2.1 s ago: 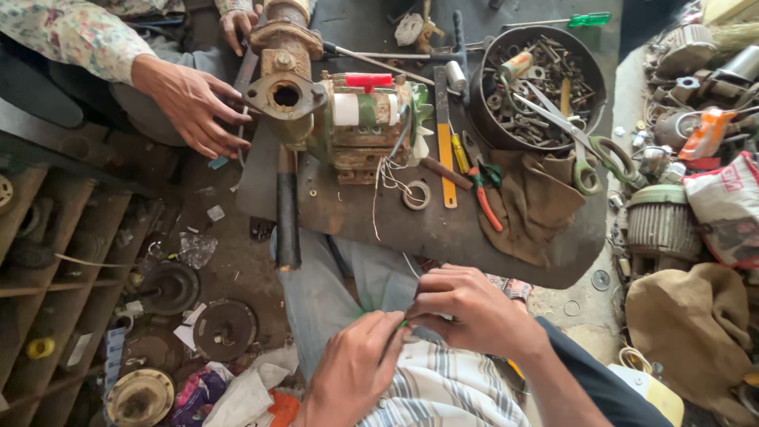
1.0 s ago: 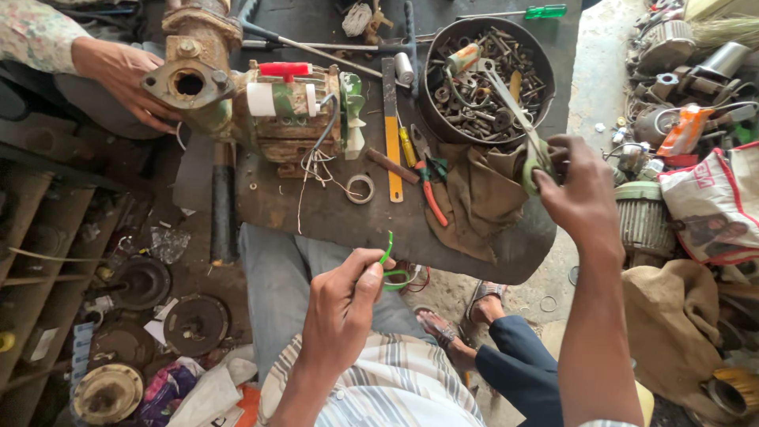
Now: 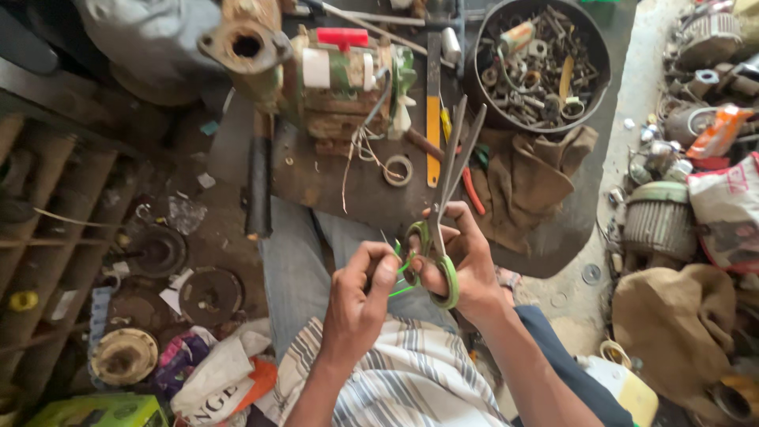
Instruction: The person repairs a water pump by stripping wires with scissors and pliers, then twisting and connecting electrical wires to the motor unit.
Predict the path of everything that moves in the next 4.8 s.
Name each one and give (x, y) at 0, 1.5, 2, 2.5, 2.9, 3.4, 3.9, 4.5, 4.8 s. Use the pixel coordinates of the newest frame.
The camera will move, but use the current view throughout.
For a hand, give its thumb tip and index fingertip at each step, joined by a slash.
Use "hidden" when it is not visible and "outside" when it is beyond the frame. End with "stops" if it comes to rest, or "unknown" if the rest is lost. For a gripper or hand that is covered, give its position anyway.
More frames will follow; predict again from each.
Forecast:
green-handled scissors: (435, 216) (441, 219) (427, 231) (427, 241) (423, 246) (422, 261) (451, 240) (434, 248) (421, 255)
green electrical wire: (401, 268) (402, 232) (393, 248) (391, 279) (393, 293) (389, 294) (381, 271) (380, 245) (373, 276)
left hand: (392, 258)/(393, 263) (412, 222)/(412, 214) (399, 232)/(399, 226) (402, 248)/(406, 243) (398, 251)/(401, 252) (395, 262)/(402, 259) (388, 243)/(373, 270) (390, 245)/(382, 237) (392, 252)/(396, 240)
right hand: (414, 268)/(428, 217) (428, 256)/(445, 213) (415, 280)/(432, 225) (404, 288)/(432, 223) (421, 279)/(430, 233) (420, 313)/(426, 255) (435, 273)/(442, 247) (424, 294)/(440, 247) (416, 298)/(425, 252)

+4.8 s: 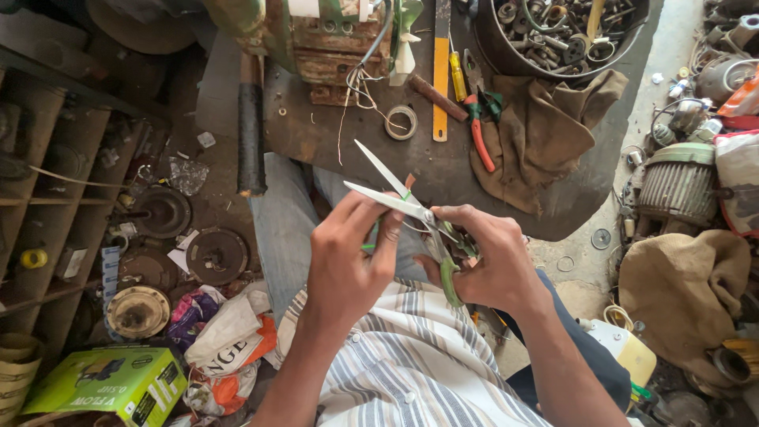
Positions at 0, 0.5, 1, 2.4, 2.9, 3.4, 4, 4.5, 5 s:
green-handled scissors: (427, 216) (426, 221) (423, 228) (419, 248) (406, 250) (414, 256) (413, 252) (521, 144) (502, 87)
green electrical wire: (374, 237) (376, 246) (390, 233) (388, 297) (377, 298) (370, 264) (381, 280) (353, 274) (342, 254)
left hand: (395, 212)/(400, 198) (398, 224)/(405, 211) (387, 240)/(397, 221) (373, 249)/(399, 256) (356, 259)/(377, 261) (404, 292)/(382, 264) (413, 255)/(369, 279) (368, 263)/(338, 279) (333, 253)/(339, 255)
right hand: (422, 264)/(432, 214) (420, 266)/(430, 217) (429, 263)/(432, 226) (413, 282)/(422, 232) (421, 291)/(413, 235) (418, 313)/(418, 255) (423, 302)/(420, 259) (495, 175)/(535, 146) (506, 149)/(511, 80)

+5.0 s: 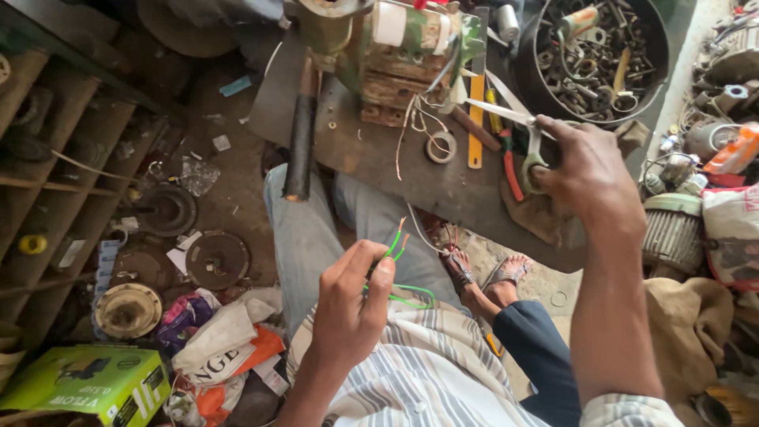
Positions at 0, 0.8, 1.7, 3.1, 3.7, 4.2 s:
green-handled scissors: (531, 122) (539, 137) stops
green electrical wire: (391, 261) (426, 244) (467, 222) (386, 234) (459, 157) outside
left hand: (384, 260)/(386, 262) (421, 260)/(419, 255) (452, 243)/(450, 232) (378, 241)/(383, 234) (379, 204)/(376, 216) (378, 5)/(358, 3)
right hand: (530, 177)/(538, 117) (457, 251)/(441, 228) (497, 213)/(491, 176) (428, 255)/(390, 215) (582, 112)/(564, 98) (487, 22)/(497, 17)

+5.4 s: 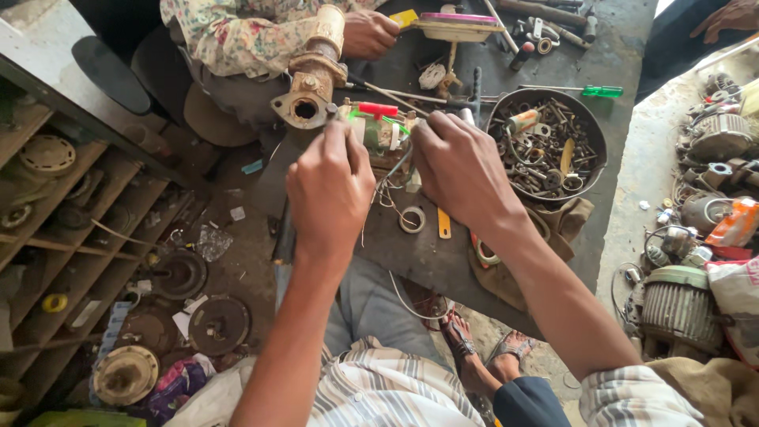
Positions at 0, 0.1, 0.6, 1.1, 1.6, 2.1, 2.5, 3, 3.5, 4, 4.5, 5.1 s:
green electrical wire: (379, 114) (376, 120) (378, 138) (375, 148) (382, 149) (384, 141) (376, 138) (363, 146) (357, 131) (375, 144) (362, 135) (389, 140)
left hand: (354, 135)/(347, 135) (354, 136)/(348, 132) (353, 133)/(365, 136) (364, 171)/(371, 178) (373, 187)/(382, 167) (361, 159)/(367, 166) (371, 156)/(379, 156) (370, 159)/(362, 151) (344, 156)/(350, 157) (389, 162)/(384, 139) (382, 152)/(380, 136) (366, 143)/(366, 127)
right hand: (418, 149)/(422, 141) (429, 161)/(426, 140) (424, 211)/(393, 174) (409, 213)/(400, 199) (409, 212)/(407, 202) (423, 218)/(410, 194) (422, 171)/(389, 150) (366, 126)/(366, 125) (362, 110)/(355, 107) (358, 135)/(348, 120) (386, 159)/(382, 126) (415, 182)/(396, 156)

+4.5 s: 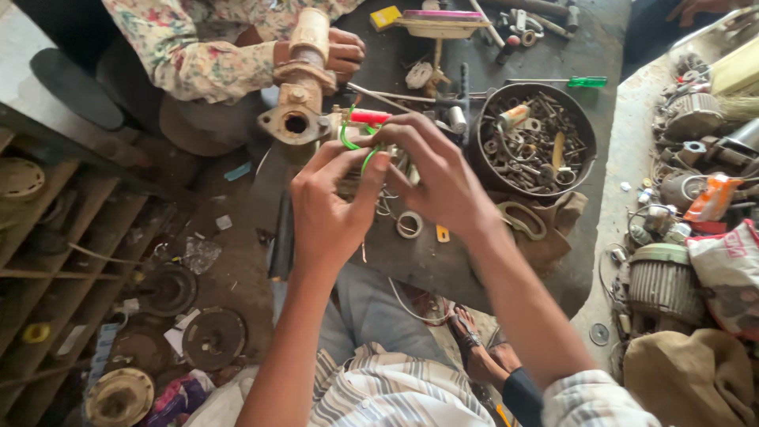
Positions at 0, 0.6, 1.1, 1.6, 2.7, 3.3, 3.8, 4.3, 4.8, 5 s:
green electrical wire: (358, 145) (386, 147) (402, 128) (389, 132) (394, 129) (397, 139) stops
left hand: (380, 161)/(377, 145) (363, 151)/(362, 136) (388, 155)/(388, 128) (370, 145)/(387, 114) (385, 139)/(374, 131) (381, 138)/(386, 128) (384, 140)/(387, 130) (379, 122)/(383, 116) (370, 110)/(377, 106) (391, 111)/(394, 105)
right hand: (384, 166)/(378, 135) (413, 188)/(393, 163) (401, 127)/(410, 116) (389, 103)/(394, 100) (395, 161)/(401, 141) (400, 163)/(412, 161) (405, 158)/(415, 143) (412, 168)/(407, 163) (408, 194)/(410, 193) (409, 178)/(418, 190)

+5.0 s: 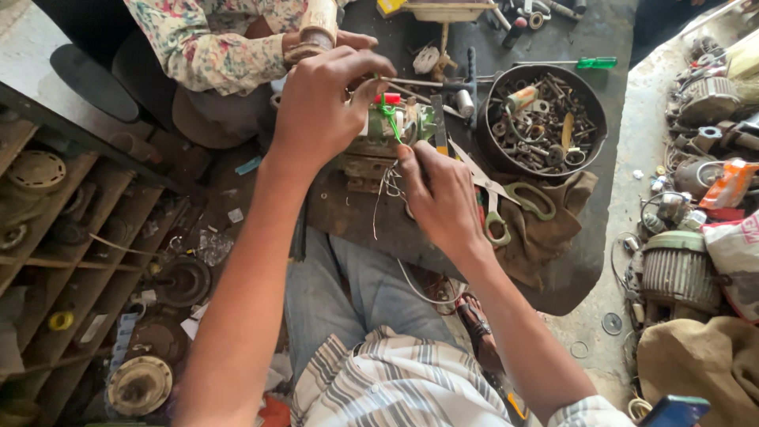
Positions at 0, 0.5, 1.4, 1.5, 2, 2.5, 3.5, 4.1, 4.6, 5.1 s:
green electrical wire: (389, 115) (396, 121) (427, 91) (412, 111) (409, 110) (393, 95) (365, 74) (402, 95) (399, 109) (407, 125)
left hand: (384, 83)/(387, 76) (403, 92)/(392, 78) (416, 97)/(413, 77) (415, 100)/(413, 78) (407, 61)/(393, 54) (387, 56)/(370, 53) (423, 114)/(417, 102) (370, 105)/(383, 85) (358, 98)/(379, 88) (390, 94)/(409, 98)
right hand: (405, 152)/(414, 165) (401, 155)/(412, 177) (426, 110)/(444, 126) (427, 124)/(442, 137) (419, 132)/(430, 155) (428, 95)/(454, 109) (341, 42)/(354, 41) (410, 100)/(405, 105) (430, 120)/(422, 112) (418, 146)/(419, 150)

